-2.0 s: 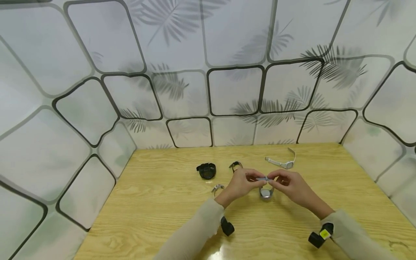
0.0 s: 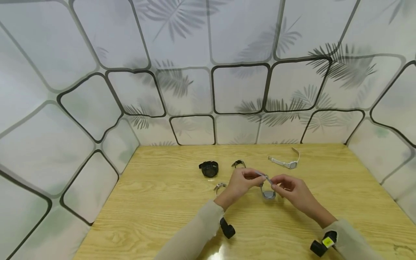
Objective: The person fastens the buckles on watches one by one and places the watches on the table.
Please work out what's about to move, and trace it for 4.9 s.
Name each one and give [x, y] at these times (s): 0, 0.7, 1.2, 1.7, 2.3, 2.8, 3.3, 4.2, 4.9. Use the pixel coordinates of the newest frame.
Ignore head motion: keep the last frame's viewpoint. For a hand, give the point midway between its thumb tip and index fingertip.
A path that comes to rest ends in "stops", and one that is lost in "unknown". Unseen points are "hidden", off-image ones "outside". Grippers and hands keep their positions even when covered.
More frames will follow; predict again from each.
blue-gray digital watch: [268, 193] [267, 192] [263, 181] [262, 178] [263, 181] [263, 183] [263, 185] [264, 188] [264, 188]
right hand: [271, 183] [270, 182] [276, 169] [264, 172] [268, 170] [273, 168] [274, 166] stops

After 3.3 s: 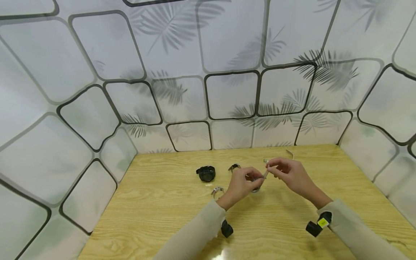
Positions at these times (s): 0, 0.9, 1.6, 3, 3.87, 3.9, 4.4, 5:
left hand: [263, 178] [265, 179] [265, 179] [262, 178] [259, 179] [259, 178] [254, 176] [254, 177]
right hand: [267, 167] [269, 166] [268, 165] [263, 168] [262, 172] [262, 172] [262, 173] [265, 179]

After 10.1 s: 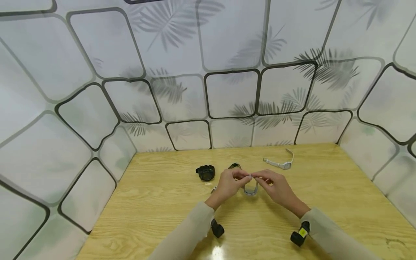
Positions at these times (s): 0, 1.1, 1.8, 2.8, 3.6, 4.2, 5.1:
left hand: [251, 177] [250, 176] [249, 172] [249, 183] stops
right hand: [254, 177] [251, 184] [249, 182] [252, 182] [251, 185] stops

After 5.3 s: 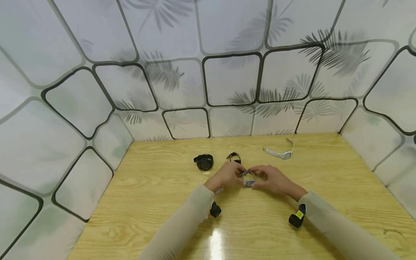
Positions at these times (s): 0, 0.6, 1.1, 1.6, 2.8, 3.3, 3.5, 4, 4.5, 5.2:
left hand: [246, 178] [252, 165] [274, 156] [281, 153] [280, 150] [280, 154] [280, 155] [282, 154] [281, 151] [280, 146]
right hand: [249, 178] [265, 168] [289, 160] [296, 149] [288, 151] [289, 153] [289, 154] [291, 153] [293, 150] [293, 148]

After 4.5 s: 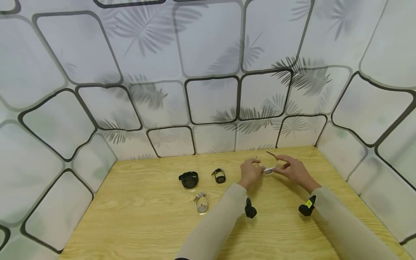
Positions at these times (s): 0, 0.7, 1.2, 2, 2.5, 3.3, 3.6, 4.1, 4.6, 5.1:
white digital watch: [269, 170] [266, 170] [266, 173] [264, 181] [262, 185] [261, 189] [261, 191] [261, 192] [260, 194] [261, 191]
left hand: [262, 164] [261, 159] [261, 160] [260, 166] [257, 169] [253, 169] stops
right hand: [274, 163] [273, 160] [270, 161] [272, 163] [269, 167] [267, 171] [265, 172] [266, 173] [264, 174] [262, 171]

